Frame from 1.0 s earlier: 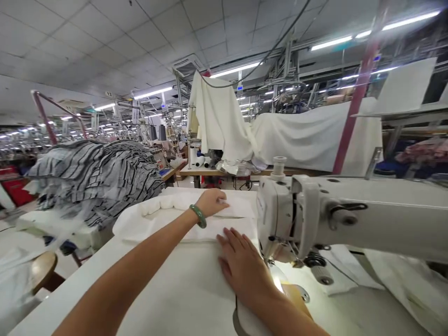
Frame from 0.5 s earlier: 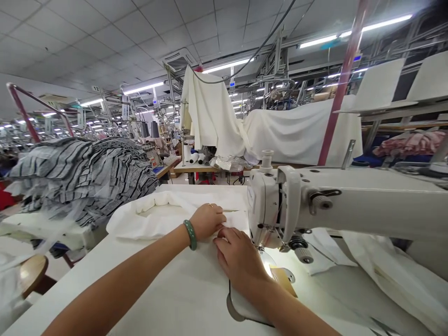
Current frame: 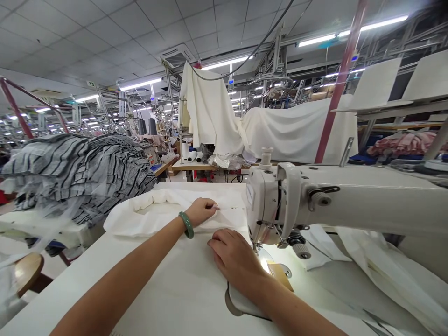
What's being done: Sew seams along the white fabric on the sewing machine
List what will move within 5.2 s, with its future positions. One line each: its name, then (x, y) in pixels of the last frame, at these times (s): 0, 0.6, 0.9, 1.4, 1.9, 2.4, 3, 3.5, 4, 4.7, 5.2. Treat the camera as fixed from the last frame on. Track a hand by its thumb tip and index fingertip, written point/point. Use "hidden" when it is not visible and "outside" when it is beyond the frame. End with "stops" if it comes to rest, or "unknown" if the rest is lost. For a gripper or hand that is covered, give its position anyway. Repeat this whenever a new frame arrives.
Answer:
white fabric strip: (162, 213) (164, 226) (168, 243) (175, 258) (180, 246) (188, 248) stops
left hand: (221, 208)/(217, 213) (204, 248)/(194, 259) (219, 280)/(204, 294) (234, 319)/(242, 318) (247, 280)/(245, 286) (251, 285)/(259, 296) (258, 283)/(260, 289) (258, 283)/(258, 293) (251, 281)/(263, 283) (246, 279)/(265, 277) (250, 284)/(264, 281)
right hand: (218, 250)/(209, 249) (237, 274)/(227, 268) (252, 313)/(246, 272) (294, 313)/(280, 302) (283, 329)/(264, 303) outside/(264, 311) (281, 331)/(266, 305) (283, 333)/(267, 307) (282, 329)/(265, 295) (283, 328)/(268, 294) (285, 329)/(271, 301)

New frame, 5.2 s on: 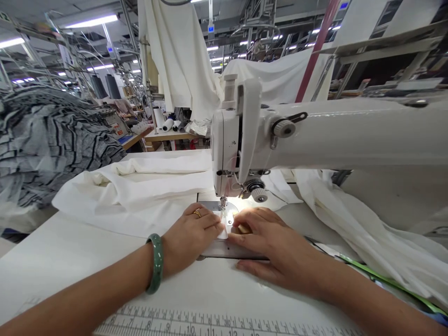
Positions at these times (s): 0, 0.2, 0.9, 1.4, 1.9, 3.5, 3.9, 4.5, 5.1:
white fabric strip: (147, 215) (146, 214) (145, 214) (141, 206) (142, 201) outside hidden hidden hidden
left hand: (212, 234)/(225, 230) (218, 233)/(225, 237) (215, 236)/(223, 240) (214, 215)/(222, 221) (210, 209)/(219, 215) outside (98, 163)/(109, 171) (193, 156)/(190, 155) (189, 145)/(185, 147)
right hand: (237, 263)/(228, 244) (239, 263)/(226, 246) (240, 261)/(220, 243) (237, 250)/(224, 225) (238, 250)/(229, 232) unknown

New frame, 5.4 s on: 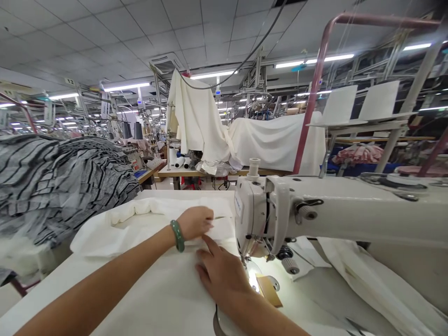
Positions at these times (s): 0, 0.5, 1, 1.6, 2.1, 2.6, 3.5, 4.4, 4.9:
white fabric strip: (150, 213) (150, 220) (140, 216) (153, 254) (162, 253) (161, 255) (172, 258) (168, 255) (168, 261)
left hand: (210, 221)/(209, 221) (209, 227)/(209, 234) (193, 222)/(199, 220) (201, 292)/(211, 295) (231, 311)/(233, 299) (223, 296)/(235, 294) (244, 304)/(252, 304) (232, 299)/(251, 298) (226, 314)/(250, 286)
right hand: (205, 266)/(198, 254) (205, 264)/(198, 266) (202, 275)/(193, 271) outside outside/(249, 317) (259, 317)/(251, 309) outside/(259, 330) outside/(253, 324) outside/(257, 310)

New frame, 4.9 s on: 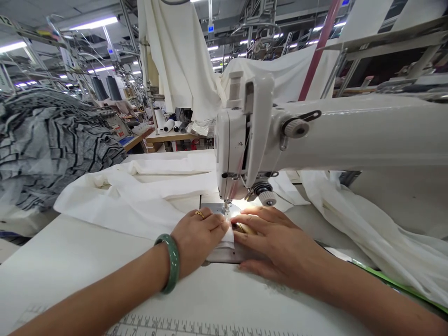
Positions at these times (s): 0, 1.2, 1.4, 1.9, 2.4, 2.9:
white fabric strip: (146, 211) (145, 210) (146, 208) (146, 207) (145, 209) (141, 202)
left hand: (206, 247)/(228, 224) (223, 241)/(230, 244) (222, 242)/(230, 243) (217, 239)/(230, 242) (211, 239)/(228, 244) (209, 220)/(226, 230)
right hand: (238, 264)/(232, 241) (245, 250)/(230, 241) (246, 255)/(227, 242) (248, 256)/(228, 245) (248, 257)/(229, 252) (244, 249)/(228, 235)

